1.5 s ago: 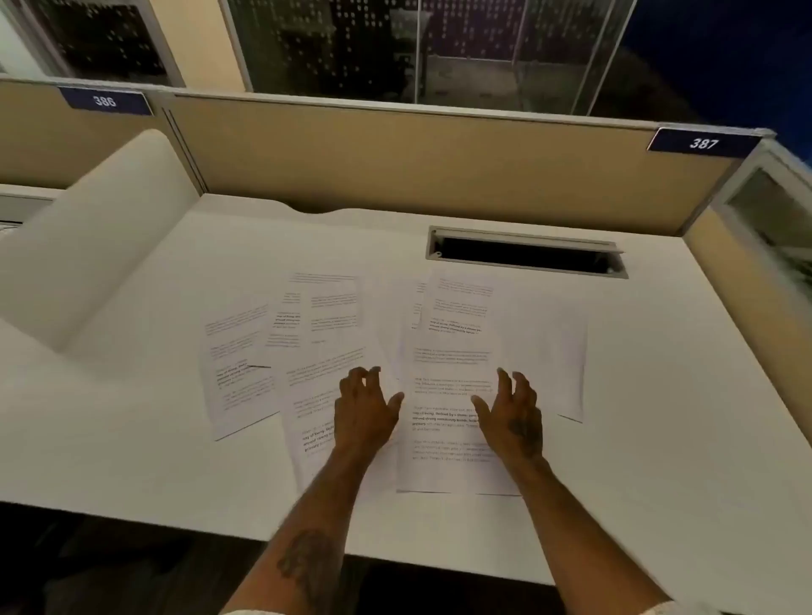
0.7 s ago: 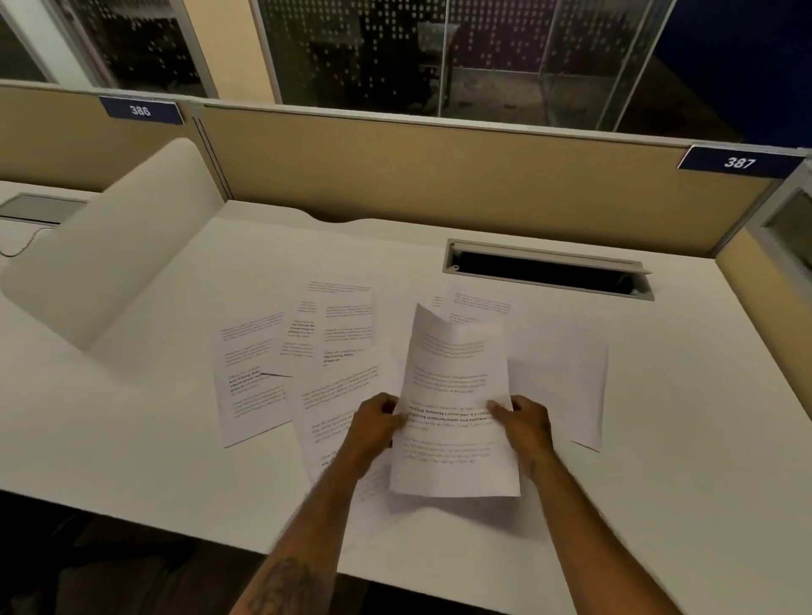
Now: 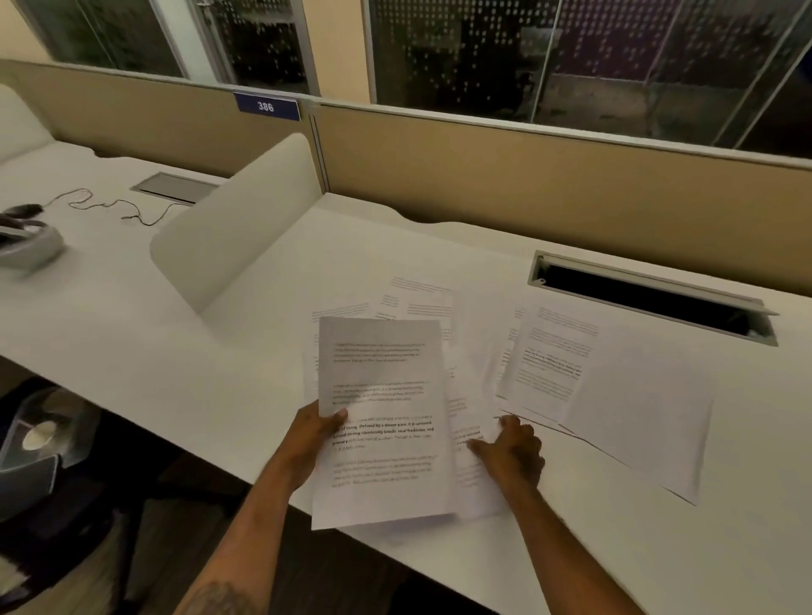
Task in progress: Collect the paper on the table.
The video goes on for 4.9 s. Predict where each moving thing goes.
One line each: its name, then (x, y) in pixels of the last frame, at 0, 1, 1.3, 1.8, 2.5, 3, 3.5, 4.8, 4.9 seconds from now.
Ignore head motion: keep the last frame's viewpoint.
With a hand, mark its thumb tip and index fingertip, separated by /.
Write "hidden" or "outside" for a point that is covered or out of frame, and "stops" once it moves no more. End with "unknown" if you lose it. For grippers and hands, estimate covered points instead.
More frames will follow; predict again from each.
printed paper sheets (stack): (383, 418) (381, 383) (437, 388) (445, 374) (446, 343) (432, 345) (440, 328) (406, 310) (457, 316)
printed paper sheet: (467, 437) (456, 377) hidden hidden hidden hidden hidden hidden hidden
printed paper sheet: (641, 406) (641, 406) (641, 406) (641, 406) (632, 376) (593, 438) (580, 403) (484, 315) hidden
left hand: (348, 416)/(354, 403) (375, 375)/(383, 365) (390, 343)/(406, 351) (422, 355)/(419, 349) (410, 334)/(417, 328) (400, 335)/(406, 328) (415, 316)/(410, 315) (410, 300)/(416, 296) (409, 301)/(418, 298)
right hand: (468, 443)/(500, 428) (479, 389)/(480, 379) (473, 391)/(490, 380) (647, 466)/(693, 498) (611, 416)/(606, 399) (608, 443)/(641, 457) (627, 407)/(634, 413) (523, 309)/(518, 305) (501, 318)/(497, 313)

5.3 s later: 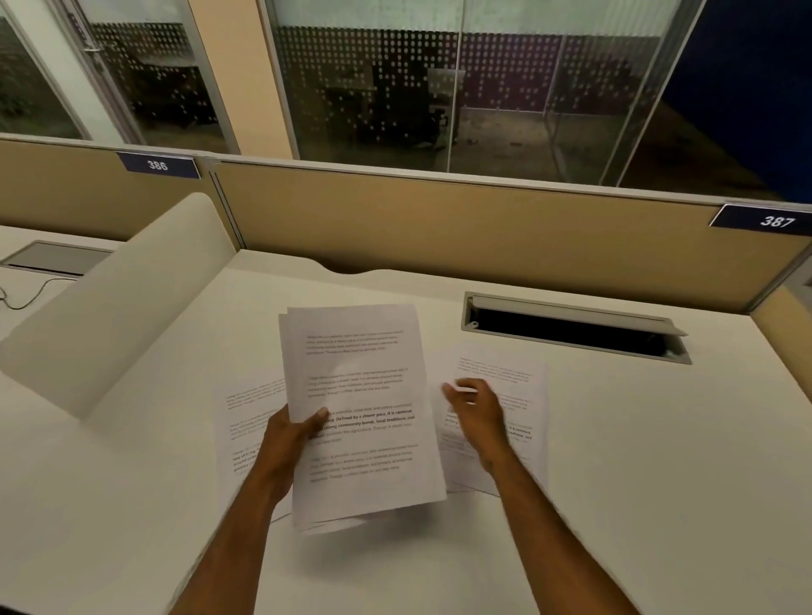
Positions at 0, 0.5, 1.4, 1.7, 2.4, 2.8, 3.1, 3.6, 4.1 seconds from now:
printed paper sheets (stack): (362, 413) (343, 428) (341, 414) (308, 418) (277, 436) (237, 439) (241, 435) (251, 425) (251, 429)
printed paper sheet: (505, 412) (502, 427) (305, 437) hidden hidden hidden hidden hidden hidden
printed paper sheet: hidden (443, 411) (443, 411) (443, 411) (443, 411) (443, 411) (447, 419) (444, 377) (446, 430)
left hand: (333, 412)/(328, 399) (306, 434)/(306, 419) (295, 415)/(303, 411) (266, 419)/(279, 422) (218, 421)/(242, 415) (195, 452)/(202, 430) (195, 454)/(200, 428) (211, 443)/(213, 418) (208, 448)/(209, 423)
right hand: (444, 388)/(456, 387) (521, 441)/(537, 439) (386, 432)/(389, 409) (336, 429)/(348, 396) (309, 429)/(317, 409) (463, 449)/(515, 457) (472, 465)/(502, 475) (443, 439)/(443, 431) (479, 439)/(519, 435)

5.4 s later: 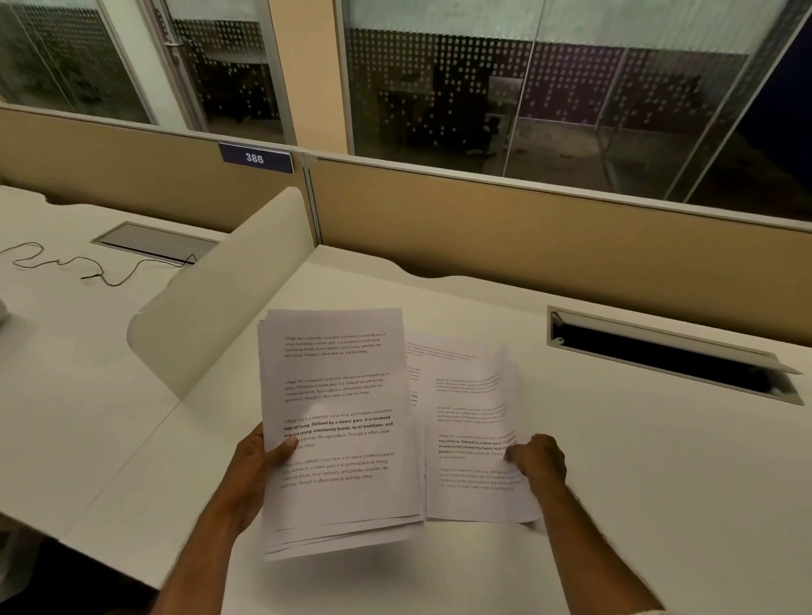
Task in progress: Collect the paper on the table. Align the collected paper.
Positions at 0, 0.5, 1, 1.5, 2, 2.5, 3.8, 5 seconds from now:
printed paper sheets (stack): (339, 426) (348, 415) (395, 426) (334, 433) (261, 433) (233, 443) (426, 441) (587, 445)
printed paper sheet: (476, 437) (539, 347) hidden hidden hidden hidden hidden hidden
printed paper sheet: hidden (438, 398) (438, 398) (438, 398) (430, 401) (383, 442) hidden hidden
left hand: (298, 442)/(299, 417) (311, 425)/(309, 404) (351, 438)/(345, 414) (294, 456)/(291, 438) (218, 454)/(217, 443) (187, 467)/(190, 453) (349, 406)/(389, 431) (542, 372)/(527, 379)
right hand: (504, 459)/(525, 452) (572, 366)/(565, 343) (446, 430)/(447, 408) (431, 396)/(444, 388) (454, 423)/(472, 421) (416, 439)/(434, 434) (474, 442)/(497, 416) (667, 383)/(643, 405)

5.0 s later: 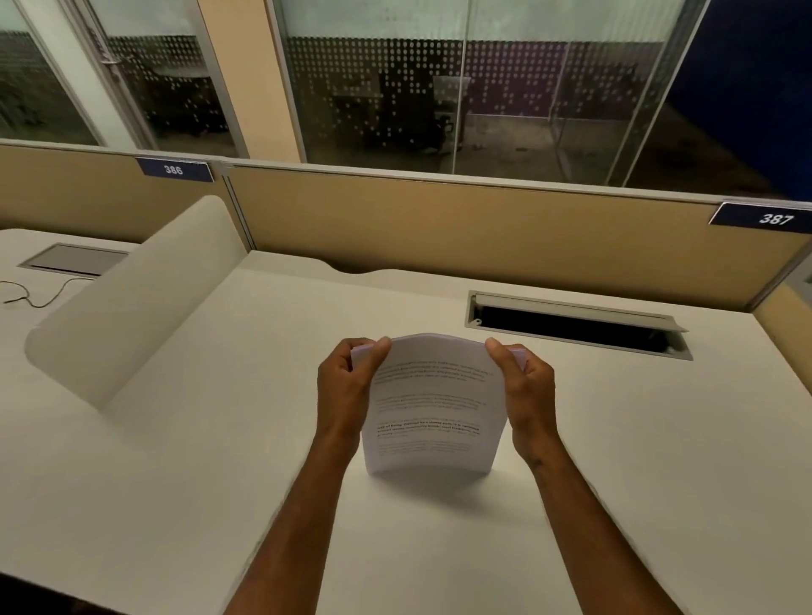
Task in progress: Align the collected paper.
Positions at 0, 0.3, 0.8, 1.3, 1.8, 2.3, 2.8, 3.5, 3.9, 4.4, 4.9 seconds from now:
printed paper sheets (stack): (433, 406) (432, 405) (414, 372) (435, 377) (429, 415) (430, 423) (431, 360) (428, 412) (429, 406) (411, 349) (421, 402)
left hand: (383, 342)/(386, 352) (396, 379)/(397, 378) (378, 372)/(376, 366) (329, 382)/(332, 359) (369, 413)/(366, 415) (365, 426)/(362, 419) (384, 421)/(379, 398) (389, 407)/(394, 400) (395, 414)/(397, 410) (393, 393)/(391, 374) (353, 383)/(355, 375)
right hand: (498, 343)/(486, 365) (464, 385)/(467, 371) (488, 421)/(486, 403) (513, 385)/(507, 370) (491, 418)/(487, 409) (496, 421)/(491, 406) (481, 368)/(479, 345) (465, 403)/(458, 395) (465, 410)/(459, 403) (478, 390)/(479, 368) (488, 388)/(483, 376)

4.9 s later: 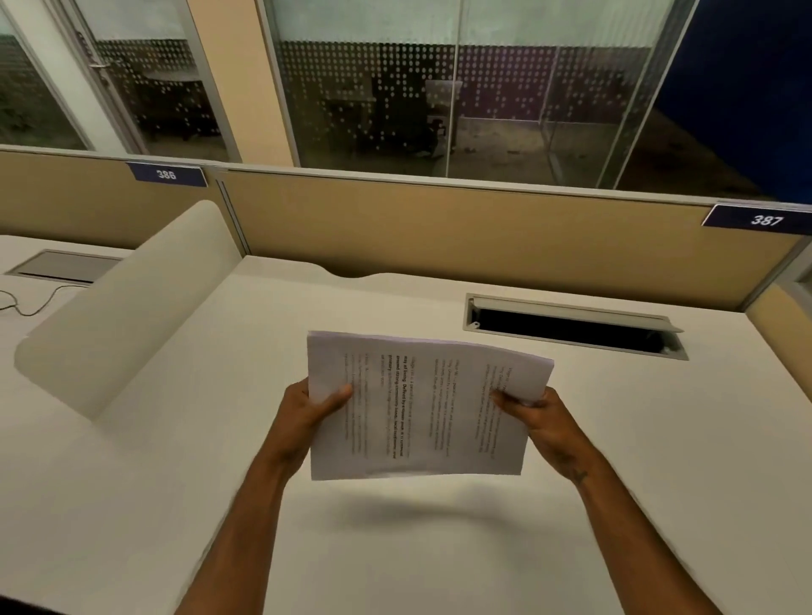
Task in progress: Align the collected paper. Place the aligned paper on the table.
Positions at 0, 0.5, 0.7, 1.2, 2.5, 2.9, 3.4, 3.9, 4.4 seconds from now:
printed paper sheets (stack): (424, 407) (425, 427) (429, 433) (427, 342) (408, 391) (415, 343) (412, 324) stops
left hand: (355, 389)/(356, 381) (372, 448)/(368, 427) (375, 447)/(371, 435) (391, 404)/(383, 382) (362, 442)/(367, 441) (367, 360)/(372, 367) (370, 337)/(369, 338) (363, 342)/(369, 348) (366, 340)/(358, 344)
right hand: (492, 392)/(485, 380) (482, 437)/(480, 422) (485, 428)/(484, 419) (462, 380)/(465, 355) (447, 433)/(443, 424) (456, 361)/(451, 371) (454, 345)/(449, 353) (454, 349)/(452, 359) (456, 347)/(461, 358)

